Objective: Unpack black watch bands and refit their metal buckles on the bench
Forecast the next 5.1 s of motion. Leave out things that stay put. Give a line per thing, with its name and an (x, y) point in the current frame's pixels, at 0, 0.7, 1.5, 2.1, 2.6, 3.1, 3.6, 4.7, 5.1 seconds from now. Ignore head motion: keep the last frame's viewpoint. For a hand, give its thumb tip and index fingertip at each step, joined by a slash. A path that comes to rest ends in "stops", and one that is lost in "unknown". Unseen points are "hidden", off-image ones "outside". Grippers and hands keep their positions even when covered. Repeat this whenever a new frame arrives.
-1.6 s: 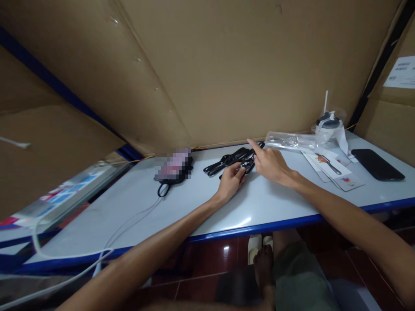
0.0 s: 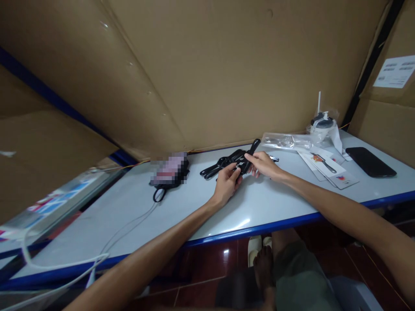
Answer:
black two-handled band-shaped piece: (244, 165) (239, 164) (244, 163) (244, 165) (241, 163) (245, 162) (246, 163) (249, 162) (282, 147)
left hand: (246, 167)/(243, 172) (241, 166)/(238, 171) (244, 164)/(242, 173) (243, 163)/(243, 174) (235, 159)/(235, 173) (244, 166)/(239, 175) (245, 167)/(238, 176) (248, 169)/(246, 172) (251, 170)/(250, 178)
right hand: (244, 156)/(247, 164) (244, 164)/(246, 164) (239, 161)/(240, 164) (240, 165)/(242, 169) (245, 149)/(240, 165) (241, 158)/(245, 168) (241, 159)/(246, 169) (248, 153)/(249, 161) (272, 140)/(272, 146)

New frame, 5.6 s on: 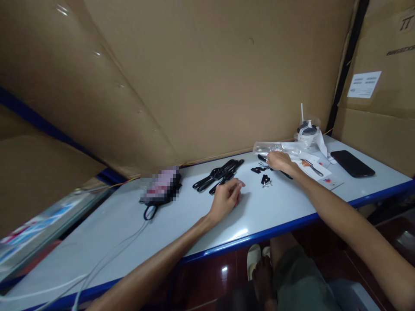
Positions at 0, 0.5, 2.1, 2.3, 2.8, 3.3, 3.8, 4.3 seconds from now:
black two-handled band-shaped piece: (275, 166) (272, 164) hidden hidden (265, 168) stops
black two-handled band-shaped piece: (228, 175) (227, 174) (229, 178) (229, 177) (221, 174) stops
flat silver metal plate: hidden hidden hidden hidden hidden (235, 181) (243, 182) (242, 171)
left hand: (242, 185)/(245, 188) (227, 178)/(225, 176) (232, 172)/(235, 181) (233, 174)/(234, 180) (223, 171)/(226, 177) stops
right hand: (269, 162)/(270, 162) (261, 153)/(263, 157) (260, 166)/(260, 169) (256, 161)/(257, 164) (247, 172)/(248, 172) (240, 186)/(236, 183) (243, 182)/(237, 178) (242, 173)/(242, 173)

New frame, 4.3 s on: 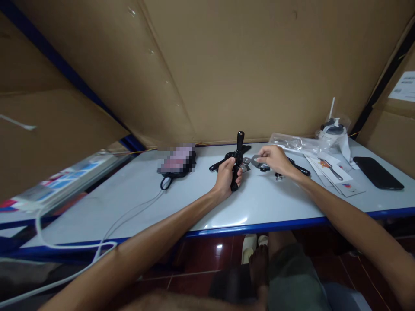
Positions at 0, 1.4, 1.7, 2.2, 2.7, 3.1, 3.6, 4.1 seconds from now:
black two-handled band-shaped piece: (237, 160) (239, 160) (241, 159) (248, 160) stops
flat silver metal plate: (257, 161) (252, 181) (256, 172) (252, 160) (251, 160) (250, 162) (251, 161) (260, 156)
left hand: (238, 154)/(239, 163) (240, 154)/(239, 164) (242, 154)/(240, 165) (253, 162)/(248, 172) (252, 163)/(247, 172) (250, 161)/(245, 171) (254, 164)/(248, 171) (252, 162)/(248, 169)
right hand: (256, 162)/(257, 162) (253, 188)/(253, 181) (254, 171)/(261, 173) (249, 162)/(256, 165) (250, 160)/(255, 163) (252, 160)/(257, 162) (250, 161)/(256, 164) (257, 154)/(261, 155)

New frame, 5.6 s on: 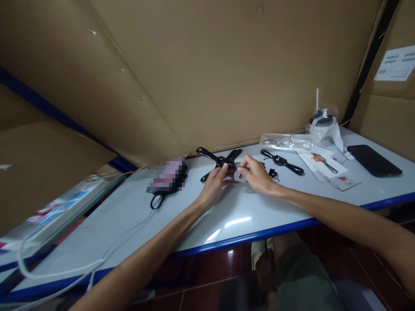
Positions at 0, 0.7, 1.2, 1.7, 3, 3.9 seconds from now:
black two-handled band-shaped piece: (222, 162) (227, 167) (230, 169) (228, 168) (229, 167) (233, 169)
flat silver metal plate: (239, 175) (249, 162) (249, 169) (242, 170) (243, 169) (231, 166)
right hand: (239, 168)/(242, 169) (248, 162)/(247, 160) (248, 163)/(248, 163) (247, 169)/(244, 167) (241, 163)/(245, 165) (254, 144)/(251, 149)

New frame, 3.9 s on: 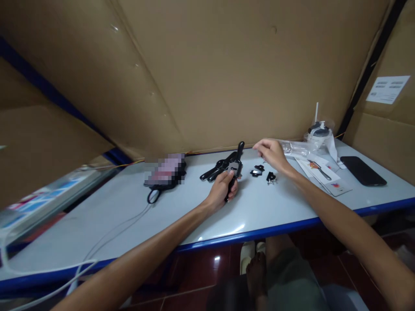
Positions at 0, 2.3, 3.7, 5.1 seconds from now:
small black clamp plate: (271, 176) (271, 176) (235, 173) (237, 172)

